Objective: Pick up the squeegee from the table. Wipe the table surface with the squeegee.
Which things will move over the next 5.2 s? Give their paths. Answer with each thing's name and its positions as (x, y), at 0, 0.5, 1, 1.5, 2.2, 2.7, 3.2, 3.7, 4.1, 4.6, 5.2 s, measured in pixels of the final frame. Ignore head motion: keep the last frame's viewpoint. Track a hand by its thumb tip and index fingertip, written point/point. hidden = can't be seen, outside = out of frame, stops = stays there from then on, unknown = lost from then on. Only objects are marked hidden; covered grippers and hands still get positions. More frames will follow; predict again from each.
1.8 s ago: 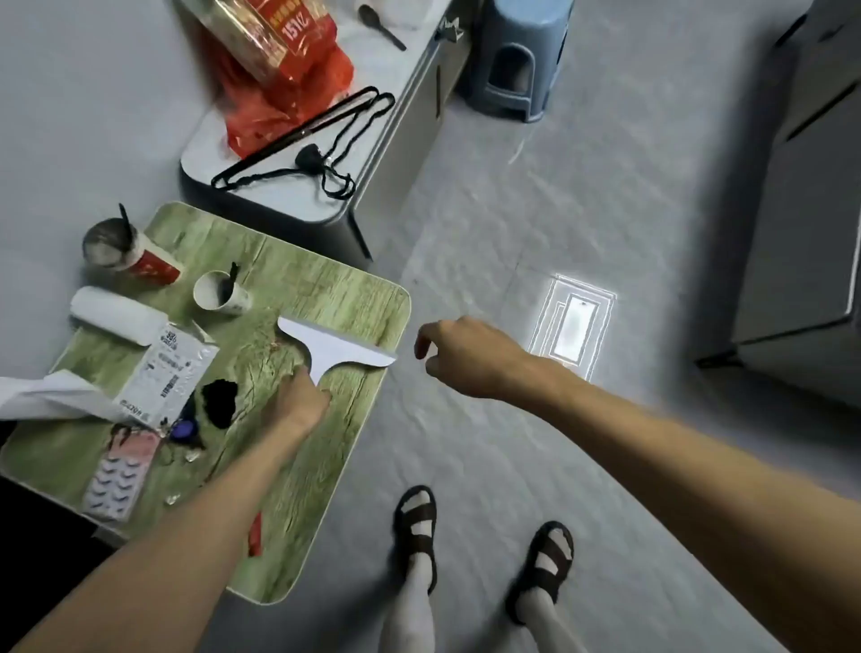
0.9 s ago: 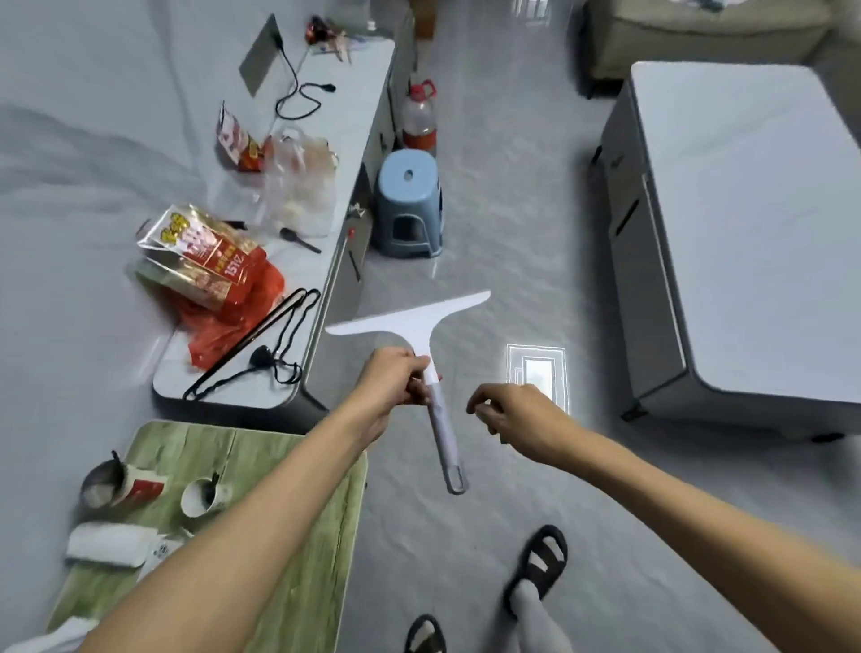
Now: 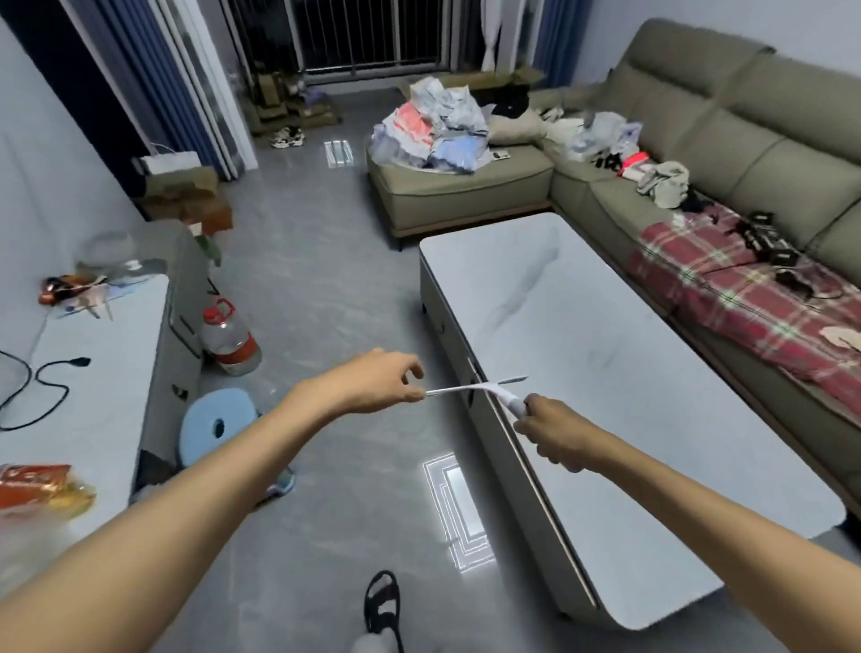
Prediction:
white squeegee: (495, 390) (501, 258) (516, 165) (538, 199) (556, 209) (570, 213) (556, 232) (553, 208) (542, 233) (528, 210) (530, 209)
left hand: (422, 391)/(420, 378) (444, 242)/(446, 244) (471, 158)/(465, 155) (490, 201)/(491, 202) (499, 235)/(503, 228) (499, 233)/(504, 228) (499, 231)/(504, 228) (496, 233)/(503, 229) (495, 229)/(501, 228) (483, 218)/(480, 219) (473, 213)/(467, 213)
right hand: (520, 414)/(529, 425) (506, 265)/(513, 274) (520, 181)/(523, 189) (535, 202)/(536, 210) (556, 216)/(557, 216) (568, 218)/(569, 220) (553, 233)/(559, 237) (550, 216)/(553, 219) (547, 236)/(551, 236) (526, 217)/(531, 218) (531, 214)/(534, 217)

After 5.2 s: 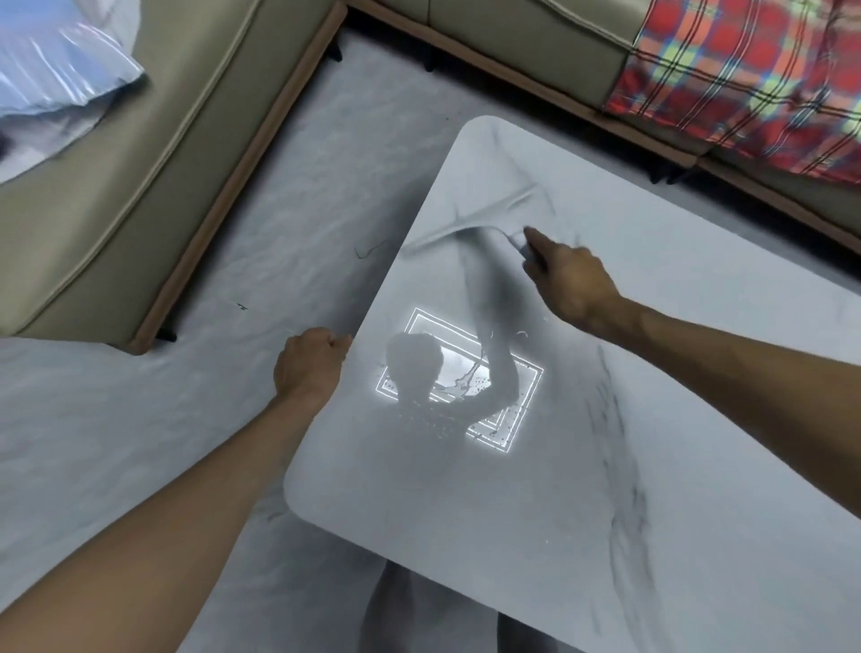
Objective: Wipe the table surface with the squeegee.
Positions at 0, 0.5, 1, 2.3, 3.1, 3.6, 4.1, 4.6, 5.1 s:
white squeegee: (500, 228) (483, 368) (341, 430) (453, 497) (519, 512) (554, 524) (366, 560) (463, 449) (513, 437)
left hand: (338, 337)/(333, 364) (323, 354)/(318, 394) (276, 432)/(269, 407) (317, 511)/(294, 483) (376, 522)/(373, 497) (385, 521)/(377, 500) (248, 526)/(261, 561) (353, 505)/(336, 473) (354, 455)/(338, 435)
right hand: (529, 262)/(527, 249) (545, 388)/(515, 357) (398, 418)/(359, 406) (500, 491)/(466, 480) (579, 507)/(543, 498) (619, 514)/(581, 502) (406, 541)/(385, 527) (517, 448)/(498, 434) (556, 442)/(534, 423)

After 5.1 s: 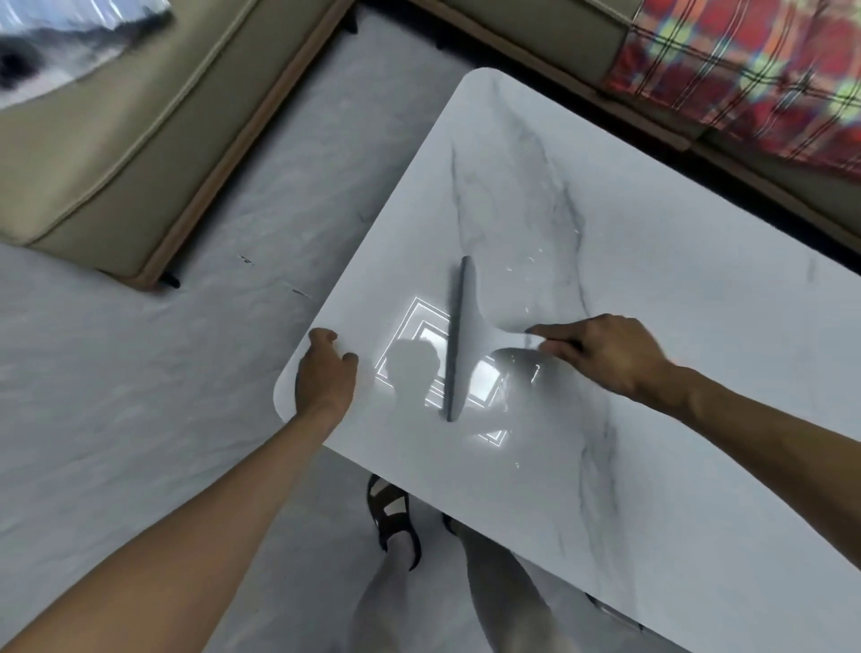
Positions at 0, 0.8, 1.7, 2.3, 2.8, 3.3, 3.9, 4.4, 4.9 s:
white squeegee: (490, 339) (579, 268) (646, 214) (678, 263) (721, 193) (695, 184) (663, 307) (689, 167) (584, 337)
left hand: (341, 356)/(328, 339) (449, 308)/(427, 263) (480, 292)/(446, 256) (475, 284)/(445, 253) unknown
right hand: (528, 341)/(510, 329) (638, 268)/(619, 266) (694, 233)/(677, 224) (711, 297)/(703, 286) (723, 226)/(708, 227) (700, 216)/(683, 219) (722, 347)/(699, 320) (689, 196)/(677, 203) (647, 368)/(616, 338)

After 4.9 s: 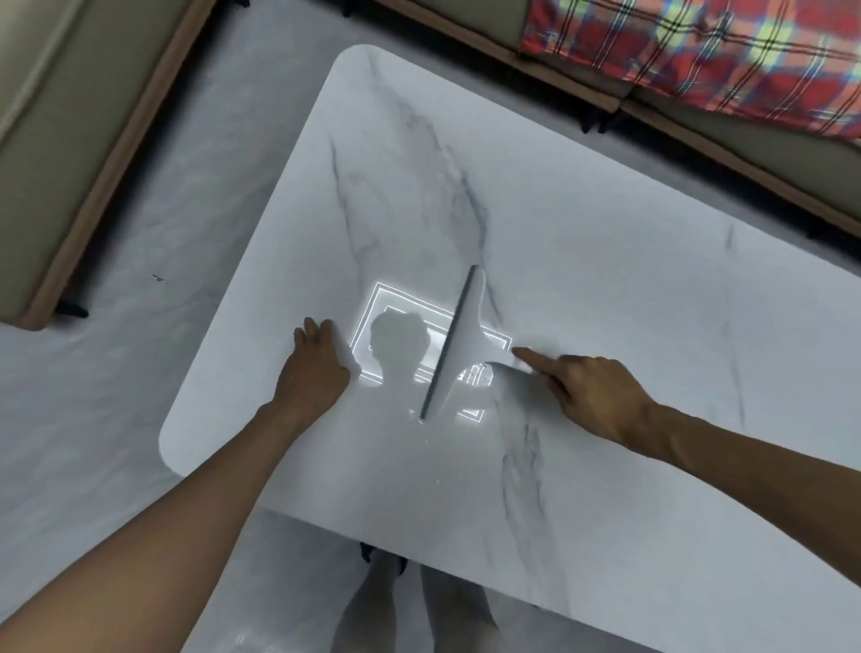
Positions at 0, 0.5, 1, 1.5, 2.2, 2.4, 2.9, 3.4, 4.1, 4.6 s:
white squeegee: (482, 347) (372, 454) (436, 469) (429, 515) (544, 520) (465, 590) (615, 504) (479, 585) (644, 425) (442, 554)
left hand: (339, 369)/(329, 331) (253, 429)/(253, 445) (325, 496)/(329, 460) (330, 491)/(335, 470) (396, 500)/(399, 485) (376, 500)/(382, 484) (436, 517)/(434, 486) (404, 494)/(399, 476) (466, 465)/(457, 450) (378, 484)/(365, 465)
right hand: (546, 377)/(515, 346) (417, 461)/(406, 442) (497, 472)/(475, 456) (476, 518)/(464, 499) (607, 523)/(586, 502) (515, 577)/(498, 555) (681, 506)/(659, 491) (527, 559)/(506, 541) (702, 441)/(681, 424) (482, 525)/(464, 511)

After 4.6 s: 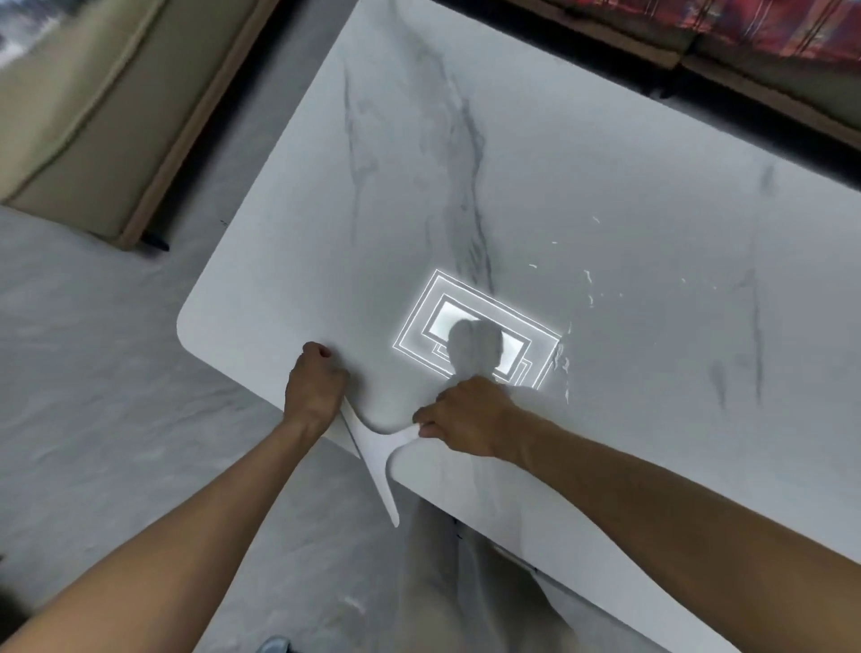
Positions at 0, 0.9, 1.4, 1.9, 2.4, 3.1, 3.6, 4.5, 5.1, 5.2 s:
white squeegee: (383, 446) (671, 101) (701, 257) (779, 167) (838, 219) (712, 339) (792, 173) (750, 217) (602, 416) (663, 440)
left hand: (336, 372)/(330, 357) (496, 306)/(474, 229) (494, 303)/(474, 229) (493, 305)/(473, 230) (491, 297)/(475, 231) unknown
right hand: (425, 426)/(416, 417) (706, 132)/(702, 124) (761, 298)/(744, 278) (790, 210)/(785, 196) (852, 258)/(844, 244) (802, 388)/(765, 353) (808, 203)/(782, 187) (756, 240)/(723, 243) (695, 448)/(654, 413) (759, 470)/(714, 432)

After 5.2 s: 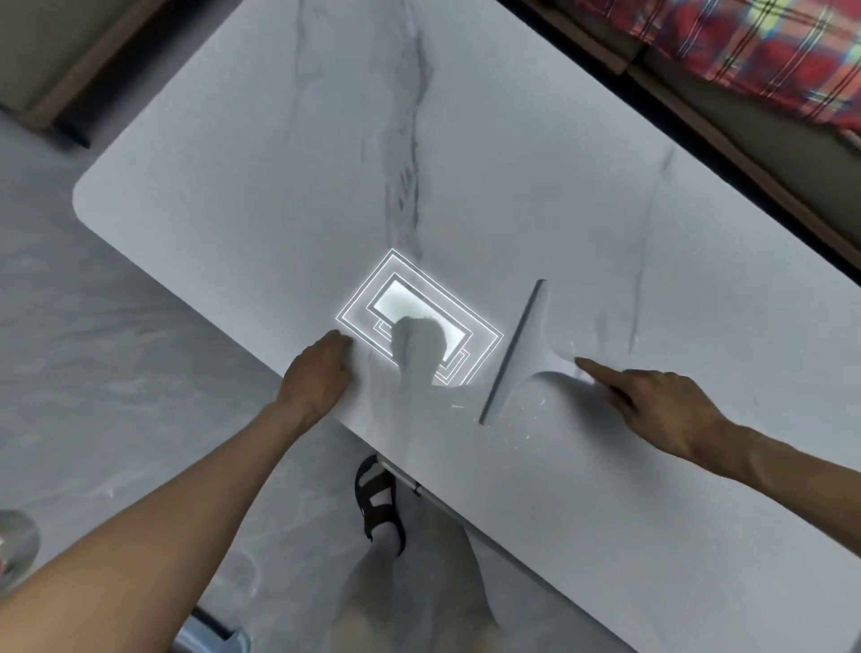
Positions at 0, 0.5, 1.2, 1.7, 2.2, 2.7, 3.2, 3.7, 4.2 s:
white squeegee: (540, 358) (347, 415) (399, 396) (246, 360) (520, 436) (563, 473) (565, 510) (536, 515) (533, 466)
left hand: (337, 367)/(347, 344) (291, 370)/(286, 393) (290, 386)/(293, 400) (203, 371)/(205, 378) (391, 416)/(393, 403) (402, 437)/(405, 415) (438, 468)/(440, 441) (408, 439)/(410, 420) (397, 431)/(396, 408)
right hand: (610, 384)/(581, 353) (400, 421)/(383, 401) (457, 407)/(440, 386) (301, 371)/(286, 353) (579, 467)/(556, 436) (618, 501)/(593, 468) (623, 525)/(594, 497) (579, 520)/(552, 496) (593, 479)/(567, 456)

